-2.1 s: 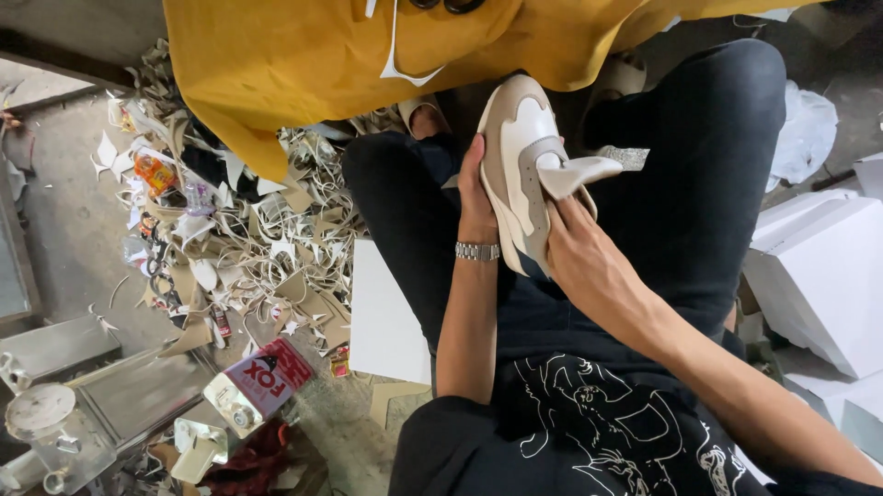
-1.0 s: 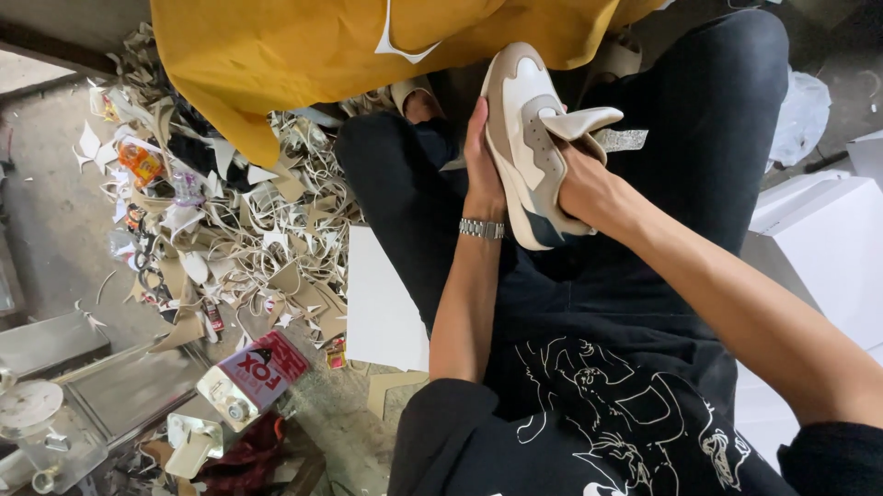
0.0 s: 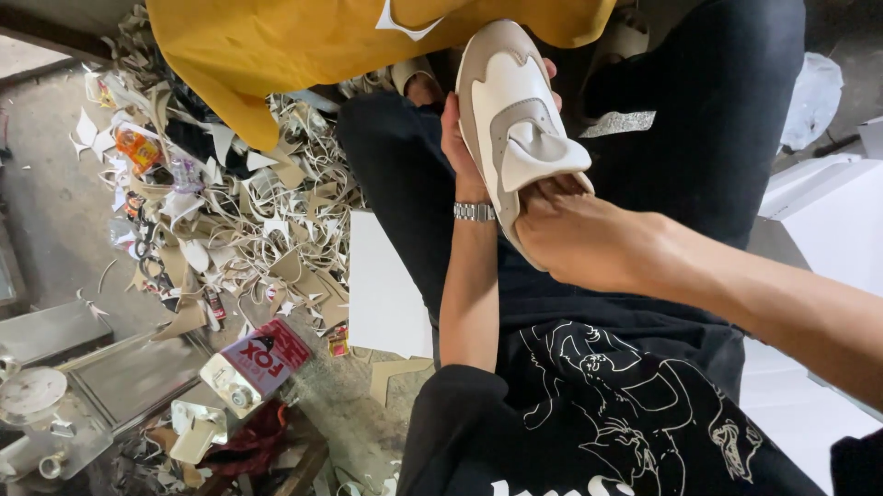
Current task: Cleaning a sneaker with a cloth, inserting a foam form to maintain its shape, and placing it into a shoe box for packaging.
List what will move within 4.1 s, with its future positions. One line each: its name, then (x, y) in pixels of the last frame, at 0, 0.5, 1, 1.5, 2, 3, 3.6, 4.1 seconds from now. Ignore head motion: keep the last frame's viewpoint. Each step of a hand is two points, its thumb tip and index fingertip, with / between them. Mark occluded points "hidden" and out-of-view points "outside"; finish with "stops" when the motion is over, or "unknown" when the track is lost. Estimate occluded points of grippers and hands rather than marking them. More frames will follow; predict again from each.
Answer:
beige and white sneaker with navy heel: (516, 138) (498, 142) (503, 132) (577, 196) (530, 180) (559, 188) (573, 176) (570, 168)
left hand: (458, 91)/(534, 57) (425, 106)/(492, 51) (447, 93)/(511, 51) (470, 118)/(501, 84) (453, 139)/(480, 111) (490, 145)/(521, 145) (516, 131)/(573, 140) (501, 111)/(540, 110)
right hand: (545, 235)/(516, 196) (574, 256)/(533, 236) (569, 197)/(552, 159) (690, 138)/(661, 135) (664, 166)/(641, 140) (608, 275)/(589, 287) (610, 266)/(596, 274) (619, 271)/(598, 282)

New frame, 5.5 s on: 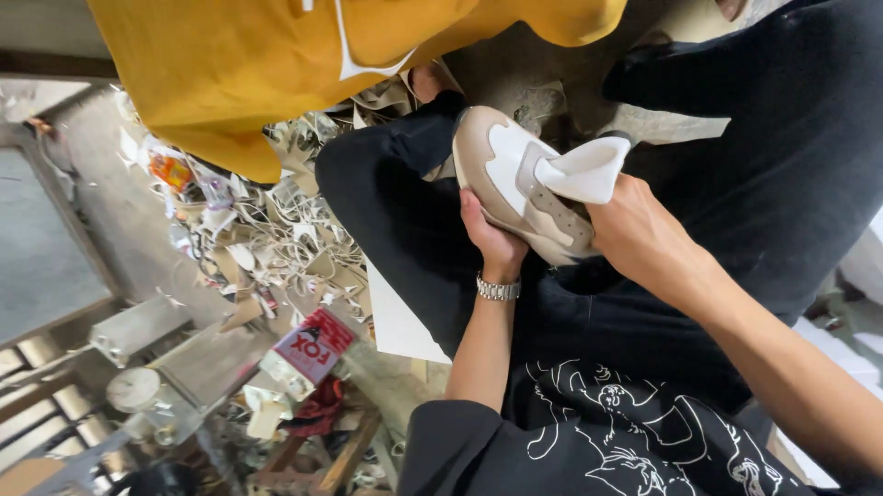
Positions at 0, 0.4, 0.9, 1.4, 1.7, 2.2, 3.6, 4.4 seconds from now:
beige and white sneaker with navy heel: (535, 186) (515, 191) (512, 195) (513, 195) (510, 195) (517, 207) stops
left hand: (461, 181)/(494, 155) (455, 186)/(484, 164) (454, 191)/(481, 166) (445, 199)/(475, 176) (441, 196)/(476, 172) (439, 184)/(480, 151) (449, 180)/(516, 136) (449, 184)/(500, 136)
right hand: (604, 240)/(589, 208) (578, 228)/(545, 185) (556, 216)/(519, 184) (550, 223)/(520, 193) (535, 233)/(509, 203) (560, 284)/(552, 276) (538, 351)/(557, 341) (550, 299)/(557, 292)

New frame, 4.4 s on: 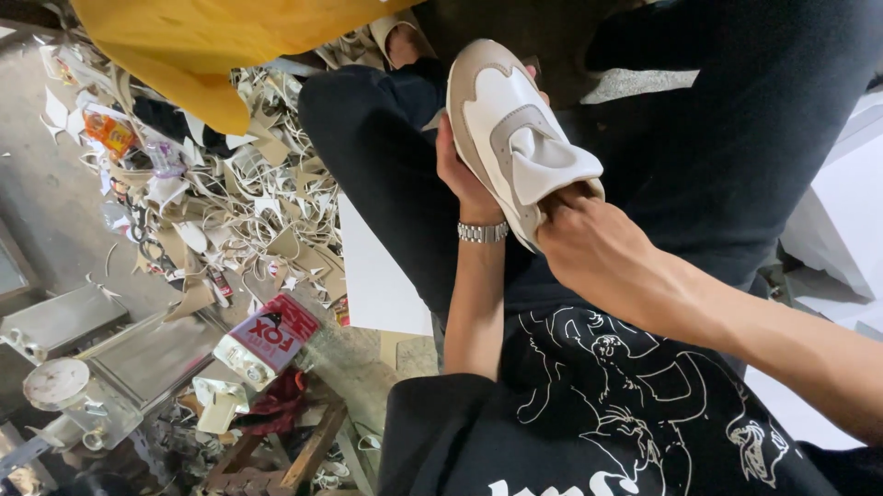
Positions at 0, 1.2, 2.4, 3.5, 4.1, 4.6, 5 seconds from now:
beige and white sneaker with navy heel: (516, 143) (526, 130) (525, 187) (577, 155) (556, 177) (562, 199) (567, 212)
left hand: (443, 113)/(495, 67) (462, 93)/(527, 51) (433, 139)/(507, 90) (509, 105)/(520, 88) (534, 198)/(542, 171) (532, 173)/(510, 119) (516, 161)/(506, 116)
right hand: (546, 236)/(552, 231) (553, 179)/(551, 173) (591, 335)/(543, 294) (622, 202)/(619, 106) outside outside outside

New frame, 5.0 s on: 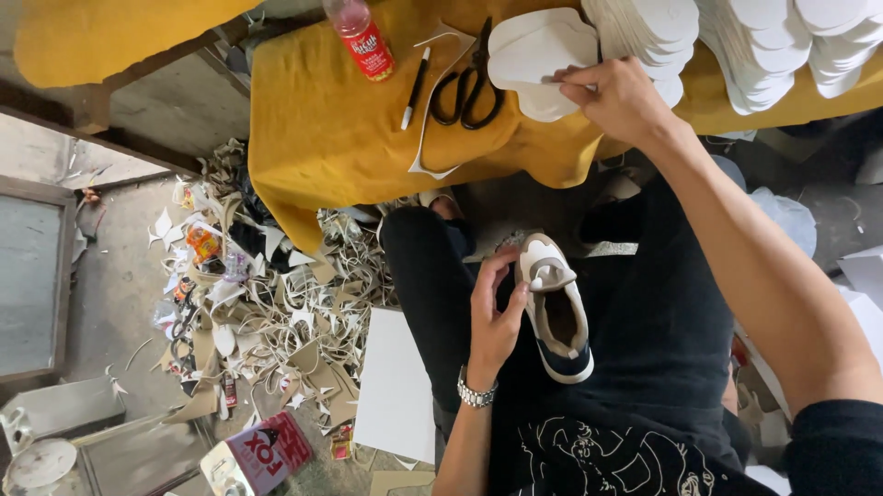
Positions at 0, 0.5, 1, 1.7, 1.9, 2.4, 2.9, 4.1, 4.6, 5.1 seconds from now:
beige and white sneaker with navy heel: (555, 309) (556, 310) (556, 310) (556, 310) (556, 310) (556, 310) (556, 310) (534, 262) (540, 277) (543, 277)
white foam shoe form: (541, 51) (552, 69) (568, 209) (548, 240) (547, 236) (540, 243) (572, 315) (551, 281) (545, 281) (547, 274)
left hand: (523, 283)/(518, 254) (509, 261)/(502, 232) (517, 287)/(479, 252) (531, 308)/(494, 282) (522, 305)/(489, 290) (533, 322)/(490, 288) (573, 363)/(538, 338) (556, 322)/(528, 305) (542, 315)/(529, 321) (545, 317)/(532, 318)
right hand: (568, 88)/(555, 83) (581, 89)/(568, 73) (588, 283)/(602, 213) (571, 305)/(608, 228) (574, 299)/(609, 226) (575, 322)/(599, 237) (613, 372)/(618, 332) (579, 316)/(593, 294) (569, 311)/(581, 289) (570, 307)/(601, 310)

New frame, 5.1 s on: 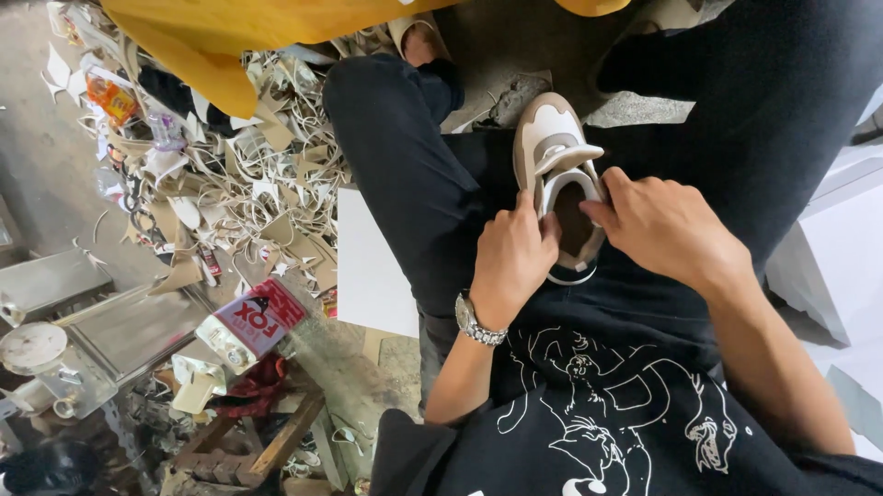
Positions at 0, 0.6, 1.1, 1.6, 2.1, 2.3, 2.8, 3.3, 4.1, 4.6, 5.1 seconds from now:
beige and white sneaker with navy heel: (560, 182) (561, 186) (561, 178) (551, 150) (543, 152) (541, 156) (541, 155) (545, 160) (549, 158) stops
left hand: (550, 216)/(533, 215) (554, 201)/(535, 143) (559, 171)/(553, 157) (540, 160)/(544, 152) (543, 173)/(540, 174) (537, 172)/(536, 176) (533, 153)/(529, 126) (544, 193)/(544, 156) (557, 208)/(556, 159) (545, 204)/(583, 172) (554, 195)/(565, 158)
right hand: (585, 207)/(624, 209) (581, 202)/(602, 173) (577, 154)/(578, 144) (571, 163)/(570, 164) (572, 165)/(554, 139) (576, 156)/(557, 135) (568, 145)/(553, 126) (580, 166)/(555, 134) (586, 206)/(569, 169) (601, 175)/(601, 155) (583, 202)/(576, 186)

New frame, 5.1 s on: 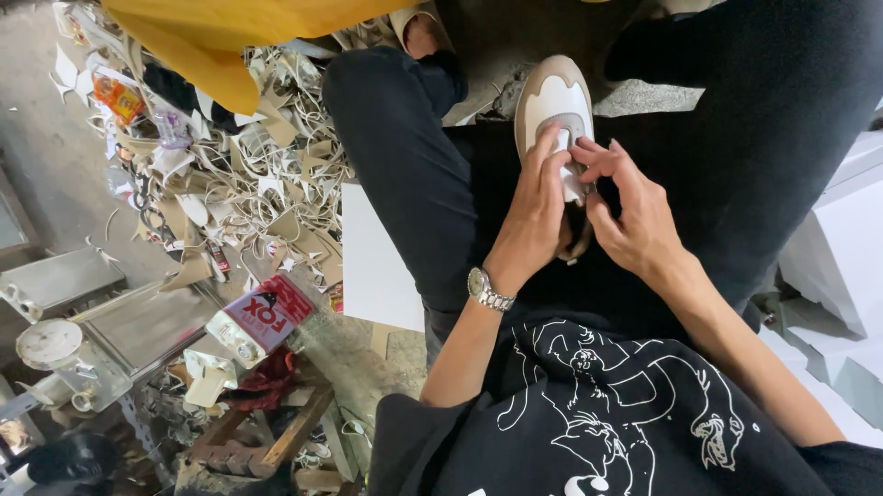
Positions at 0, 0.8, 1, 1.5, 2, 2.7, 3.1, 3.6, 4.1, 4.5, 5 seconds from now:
beige and white sneaker with navy heel: (559, 149) (531, 150) (443, 65) outside outside outside stops
left hand: (559, 189)/(570, 151) (511, 195)/(469, 100) (419, 133)/(340, 51) outside outside (420, 37)/outside (459, 54)/outside (507, 59)/outside (507, 54)/outside (491, 62)/(459, 25) (422, 56)/(393, 27)
right hand: (589, 195)/(581, 179) (521, 285)/(579, 137) (436, 214)/(505, 50) (280, 47)/outside outside outside (593, 11)/(550, 9) (552, 65)/outside (572, 37)/outside (534, 50)/outside unknown

